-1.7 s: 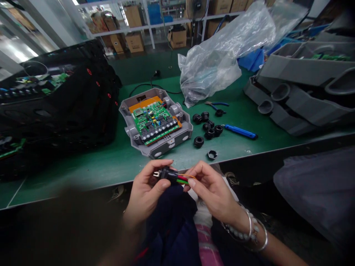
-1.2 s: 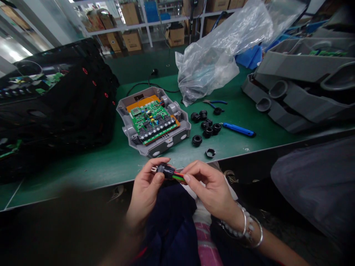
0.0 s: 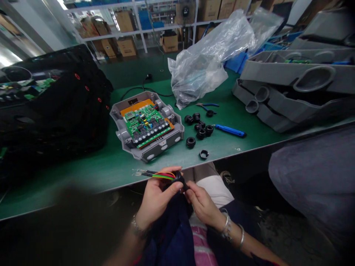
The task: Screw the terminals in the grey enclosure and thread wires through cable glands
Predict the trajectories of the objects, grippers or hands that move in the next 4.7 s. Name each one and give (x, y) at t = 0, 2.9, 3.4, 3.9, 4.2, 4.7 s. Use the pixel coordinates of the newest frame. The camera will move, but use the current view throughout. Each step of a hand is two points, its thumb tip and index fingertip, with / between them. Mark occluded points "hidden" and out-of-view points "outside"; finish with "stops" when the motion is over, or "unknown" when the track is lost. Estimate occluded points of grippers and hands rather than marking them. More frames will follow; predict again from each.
black cable with coloured wires: (165, 176) hidden hidden (249, 189) (248, 166) (213, 159)
black cable gland body: (179, 180) hidden hidden (263, 203) (257, 187) (231, 178)
black cable gland piece: hidden (335, 88) (324, 96) (261, 120) (257, 124) (250, 129)
left hand: (183, 183)/(180, 171) (339, 89)/(349, 96) (336, 97)/(325, 90) (272, 128)/(262, 122) (265, 126)/(254, 115) (240, 187)/(240, 173)

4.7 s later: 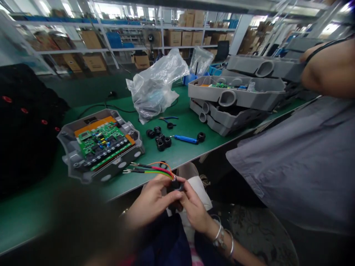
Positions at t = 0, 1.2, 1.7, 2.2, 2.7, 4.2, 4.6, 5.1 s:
black cable with coloured wires: (161, 171) (91, 195) (135, 187) (175, 170) (181, 164) (167, 179) (169, 180) (161, 178)
black cable gland body: (176, 185) (114, 194) (85, 192) (119, 185) (149, 166) (142, 171) (142, 174) (145, 174)
black ring nut: (163, 165) (163, 165) (163, 165) (163, 165) (158, 160) (148, 168) (149, 169) (151, 169)
left hand: (180, 193)/(183, 180) (120, 195)/(121, 185) (91, 192)/(96, 177) (126, 174)/(127, 172) (164, 162)/(162, 158) (139, 172)/(154, 161) (146, 174)/(153, 161) (149, 173)/(157, 162)
right hand: (179, 191)/(172, 184) (135, 212)/(137, 195) (145, 198)/(148, 200) (182, 167)/(176, 173) (186, 169)/(180, 157) (160, 181)/(158, 175) (161, 181)/(159, 176) (166, 180)/(163, 175)

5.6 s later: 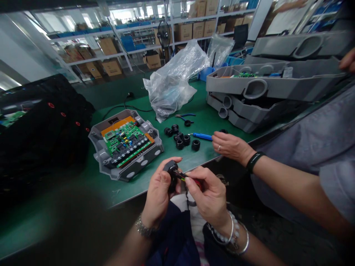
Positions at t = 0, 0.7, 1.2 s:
left hand: (164, 172)/(179, 161) (169, 172)/(177, 159) (178, 174)/(178, 159)

